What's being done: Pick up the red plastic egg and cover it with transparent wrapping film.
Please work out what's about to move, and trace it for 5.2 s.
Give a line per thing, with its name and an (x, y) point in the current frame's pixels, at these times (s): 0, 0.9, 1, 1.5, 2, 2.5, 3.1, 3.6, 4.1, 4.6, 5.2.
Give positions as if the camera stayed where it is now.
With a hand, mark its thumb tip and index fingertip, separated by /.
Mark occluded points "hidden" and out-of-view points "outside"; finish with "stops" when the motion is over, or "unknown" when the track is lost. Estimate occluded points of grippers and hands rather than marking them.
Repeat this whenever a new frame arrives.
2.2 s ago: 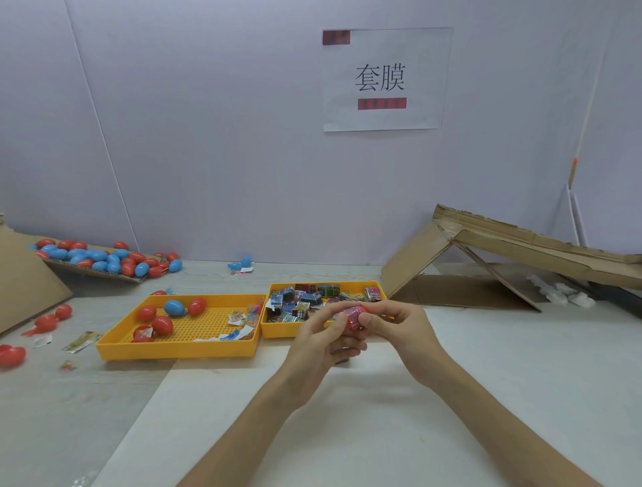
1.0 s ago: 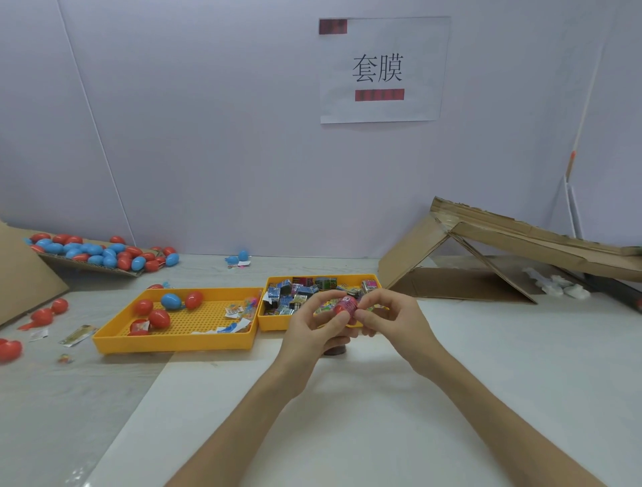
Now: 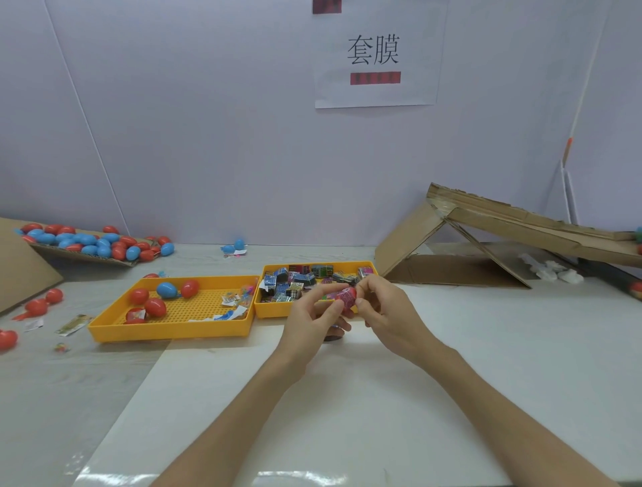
left hand: (342, 300)/(348, 286) (335, 294)/(343, 276) (339, 295)/(345, 278) (341, 295)/(342, 286) (348, 296)/(346, 288) (339, 290)/(345, 282) (343, 296)/(343, 289) (342, 295)/(341, 295) (337, 289)/(345, 295) stops
right hand: (358, 299)/(361, 304) (358, 285)/(355, 281) (357, 286)/(356, 282) (359, 288)/(357, 288) (350, 293)/(348, 283) (344, 299)/(344, 277) (344, 303)/(351, 285) (344, 308)/(359, 293) (343, 306)/(344, 283) (342, 312)/(354, 296) (351, 302)/(352, 291)

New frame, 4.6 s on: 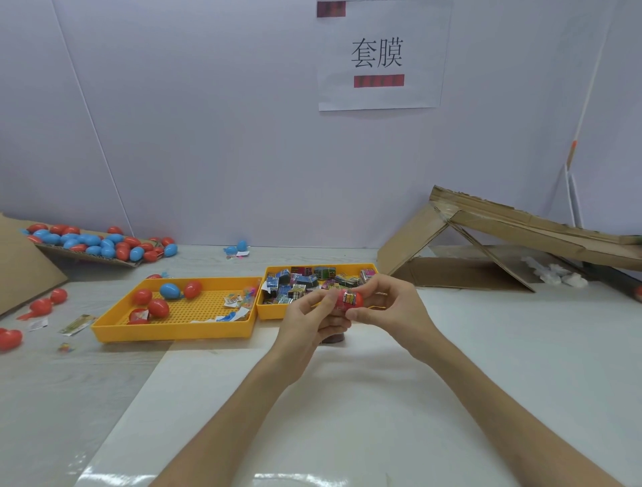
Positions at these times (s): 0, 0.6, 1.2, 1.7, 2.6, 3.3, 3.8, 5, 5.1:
red plastic egg with pink film sleeve: (349, 300) (348, 298) (345, 296) (346, 298) (353, 294) (570, 230) hidden hidden hidden
blue printed film sleeve: hidden hidden hidden hidden hidden (346, 319) (345, 325) (365, 321) (364, 322)
stack of printed film sleeves: (333, 338) (333, 338) (333, 338) (333, 338) (332, 332) (336, 323) (338, 329) stops
left hand: (338, 290)/(348, 297) (337, 293)/(344, 287) (334, 290)/(340, 289) (333, 292)/(339, 293) (339, 325)/(343, 322) (349, 325)/(343, 302) (348, 330)/(344, 308) (320, 300)/(324, 299) (306, 289)/(311, 291)
right hand: (344, 315)/(356, 298) (353, 305)/(354, 294) (350, 300)/(349, 284) (355, 300)/(350, 284) (360, 292)/(355, 288) (361, 319)/(344, 305) (357, 328)/(355, 325) (375, 313)/(370, 315) (374, 315)/(369, 315)

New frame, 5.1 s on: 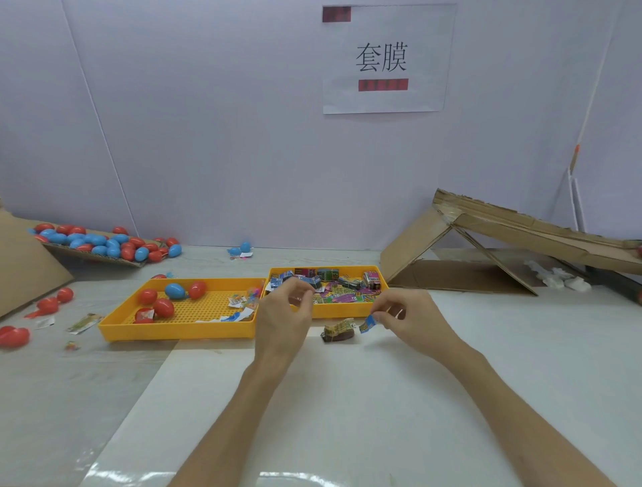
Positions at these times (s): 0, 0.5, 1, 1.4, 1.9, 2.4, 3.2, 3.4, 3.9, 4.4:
red plastic egg: (197, 290) (199, 291) (242, 287) (254, 289) (260, 279) (350, 285) (327, 307) (335, 314) (336, 315) (342, 327)
blue printed film sleeve: (367, 323) (370, 323) (369, 324) (370, 320) (375, 310) (377, 298) (370, 307) (370, 314) (367, 319) (369, 328)
blue plastic egg: (176, 291) (204, 290) (227, 289) (228, 294) (229, 300) (231, 308) stops
left hand: (310, 290)/(315, 292) (205, 280)/(175, 273) (239, 296)/(227, 284) (241, 300)/(248, 279) (253, 285)/(254, 269) (349, 296)/(351, 283) (347, 312)/(352, 302) (364, 313)/(368, 301) (371, 320)/(367, 307) (376, 337)/(364, 333)
right hand: (377, 316)/(372, 317) (378, 315)/(373, 316) (378, 316)/(373, 317) (381, 313)/(373, 313) (375, 313)/(374, 309) (379, 290)/(379, 296) (374, 305)/(373, 304) (371, 313)/(369, 312) (364, 312)/(363, 318) (364, 315)/(359, 323)

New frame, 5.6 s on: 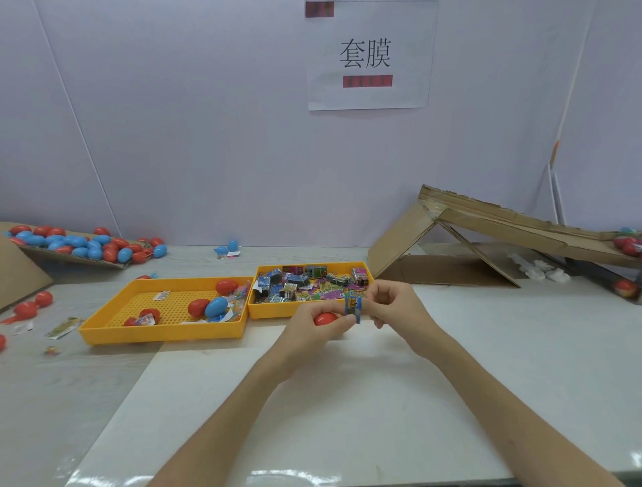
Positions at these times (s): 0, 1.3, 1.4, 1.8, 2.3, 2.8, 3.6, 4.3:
red plastic egg: (325, 319) (327, 311) (328, 303) (331, 294) (336, 299) stops
blue printed film sleeve: (353, 306) (356, 290) (361, 291) (355, 289) (354, 293) (350, 295) (352, 293) (342, 297)
left hand: (357, 315)/(356, 318) (331, 300)/(352, 290) (334, 295)/(343, 283) (328, 288)/(337, 282) (333, 291)/(337, 291) stops
right hand: (358, 302)/(370, 307) (361, 289)/(363, 279) (363, 288)/(364, 276) (368, 296)/(359, 274) (365, 296)/(357, 278) (364, 297)/(355, 281) (366, 294)/(355, 275) (354, 299)/(356, 290)

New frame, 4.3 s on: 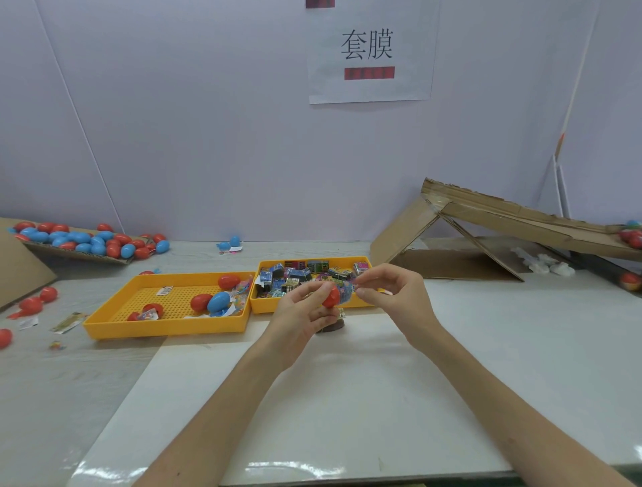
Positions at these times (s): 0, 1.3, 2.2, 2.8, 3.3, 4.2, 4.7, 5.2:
left hand: (332, 283)/(336, 286) (335, 288)/(334, 293) (334, 299)/(338, 292) (333, 296)/(335, 292) (338, 295)/(340, 292) (333, 287)/(336, 280) stops
right hand: (356, 293)/(358, 284) (342, 302)/(342, 296) (346, 298)/(345, 295) (344, 297)/(344, 296) (343, 300)/(345, 295) (342, 300)/(346, 267) (338, 306)/(339, 273) (340, 297)/(339, 287)

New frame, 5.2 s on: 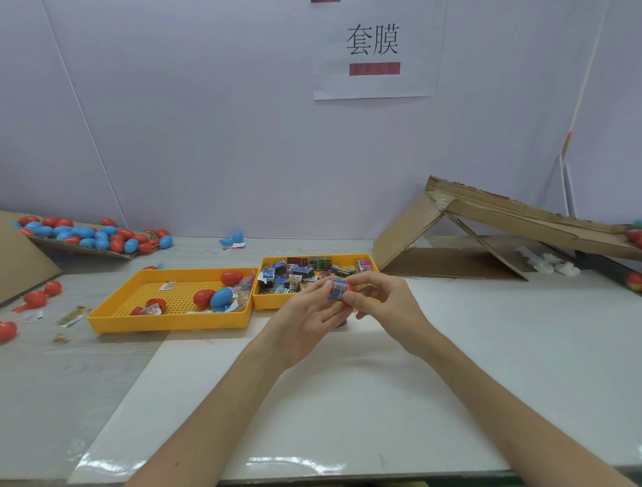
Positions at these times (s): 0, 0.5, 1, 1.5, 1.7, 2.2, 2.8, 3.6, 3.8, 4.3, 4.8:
red plastic egg: (340, 290) (342, 292) (347, 295) (353, 306) (353, 303) (348, 296) (343, 289) (345, 284) stops
blue printed film sleeve: (338, 290) (342, 292) (349, 295) (356, 304) (357, 302) (350, 296) (346, 289) stops
left hand: (335, 281)/(348, 278) (340, 289)/(346, 275) (346, 295)/(351, 276) (356, 313)/(356, 282) (356, 312)/(356, 283) (346, 296)/(353, 276) (338, 285)/(348, 272) (341, 287)/(344, 284) (340, 286)/(343, 284) (336, 281)/(345, 282) (337, 282)/(350, 279)
right hand: (343, 294)/(342, 284) (350, 283)/(345, 280) (357, 282)/(346, 285) (356, 293)/(355, 295) (356, 288)/(353, 291) (357, 287)/(347, 285) (354, 287)/(348, 280) (356, 282)/(353, 276) (357, 281)/(355, 279) (352, 282)/(350, 272) (354, 288)/(352, 277)

